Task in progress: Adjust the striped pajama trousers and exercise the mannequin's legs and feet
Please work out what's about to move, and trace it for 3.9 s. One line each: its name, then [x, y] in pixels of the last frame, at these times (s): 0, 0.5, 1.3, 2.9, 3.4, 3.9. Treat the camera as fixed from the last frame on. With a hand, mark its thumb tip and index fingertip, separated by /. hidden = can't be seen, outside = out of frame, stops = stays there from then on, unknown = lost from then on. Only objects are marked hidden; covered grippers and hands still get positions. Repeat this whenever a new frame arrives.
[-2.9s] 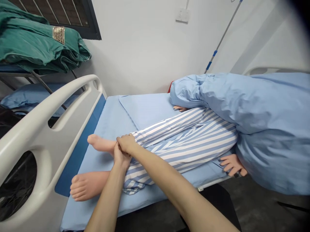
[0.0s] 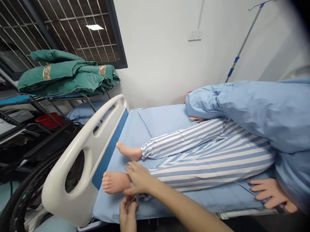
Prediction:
mannequin leg in striped pajamas: [191, 171] [196, 171] [191, 172] hidden [293, 182] [187, 178]
left hand: [137, 200]/[130, 194] [140, 184]/[142, 180] [141, 189]/[140, 180] unknown
right hand: [125, 194]/[126, 171] [139, 191]/[141, 175] [139, 191]/[141, 175] [244, 45]/[215, 62] [136, 156]/[143, 140] unknown

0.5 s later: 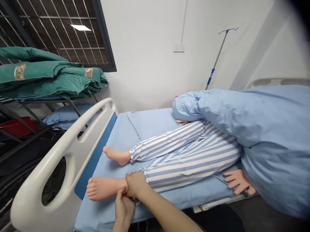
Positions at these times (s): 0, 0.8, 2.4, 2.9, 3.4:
mannequin leg in striped pajamas: [179, 169] [175, 170] [272, 132] [222, 160] [172, 175]
left hand: [129, 188]/[130, 184] [130, 194]/[129, 185] [215, 101]/[207, 61] [130, 162]/[129, 146] [126, 192]/[127, 179]
right hand: [127, 196]/[129, 180] [128, 196]/[130, 180] [187, 75]/[178, 81] [122, 157]/[129, 143] unknown

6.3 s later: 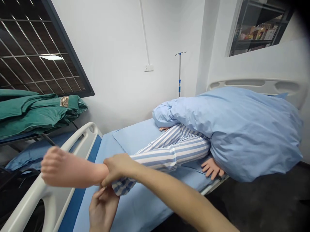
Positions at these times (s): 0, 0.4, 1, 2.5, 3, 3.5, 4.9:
mannequin leg in striped pajamas: [160, 159] [161, 183] [166, 182] [166, 146] [158, 144] [157, 169] [159, 181]
left hand: [104, 185]/[107, 176] [119, 213]/[118, 203] [115, 212]/[118, 201] [96, 167]/[108, 151] [114, 136]/[121, 121] [104, 192]/[105, 189] [108, 206]/[116, 196]

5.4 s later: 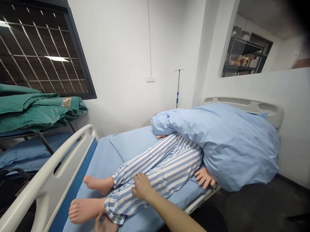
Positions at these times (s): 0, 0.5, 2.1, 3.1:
mannequin leg in striped pajamas: [144, 159] [144, 159] [148, 148] [154, 136]
mannequin leg in striped pajamas: [157, 182] [150, 187] stops
left hand: [105, 207]/[113, 200] [121, 188]/[118, 183] [122, 165]/[123, 157] [135, 162]/[132, 159]
right hand: [133, 188]/[134, 179] [147, 167]/[147, 165] [158, 157]/[157, 155] [157, 145]/[157, 140]

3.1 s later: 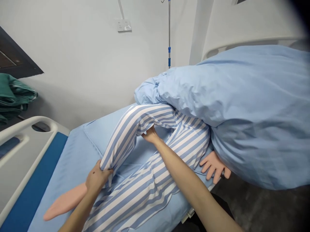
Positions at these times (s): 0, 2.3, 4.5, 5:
mannequin leg in striped pajamas: [128, 126] [127, 140] [127, 151] [127, 151]
left hand: [109, 166]/[106, 163] [93, 189]/[89, 185] [85, 195]/[90, 183] [86, 194]/[90, 183]
right hand: [142, 133]/[141, 125] [141, 144]/[138, 139] [148, 145]/[147, 144] unknown

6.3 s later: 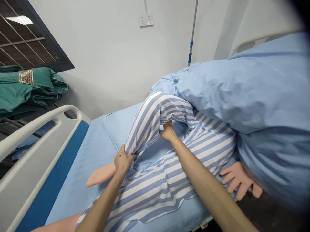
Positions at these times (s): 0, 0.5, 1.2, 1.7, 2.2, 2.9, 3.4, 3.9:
mannequin leg in striped pajamas: [149, 111] [146, 115] [135, 135] [139, 142] [138, 145] [132, 151] stops
mannequin leg in striped pajamas: [153, 190] [153, 190] [153, 190] [153, 190] [153, 190] [153, 184] [149, 184] hidden
left hand: [134, 153]/[129, 148] [123, 156]/[120, 151] [95, 163]/[97, 154] [100, 171]/[105, 162] [102, 172]/[104, 161] [99, 229]/[106, 202] outside/[102, 207] unknown
right hand: [158, 129]/[159, 121] [160, 131]/[161, 123] [156, 138]/[154, 131] [156, 146]/[154, 141] [158, 154]/[156, 149] [160, 169]/[161, 162] [160, 172]/[160, 160] unknown

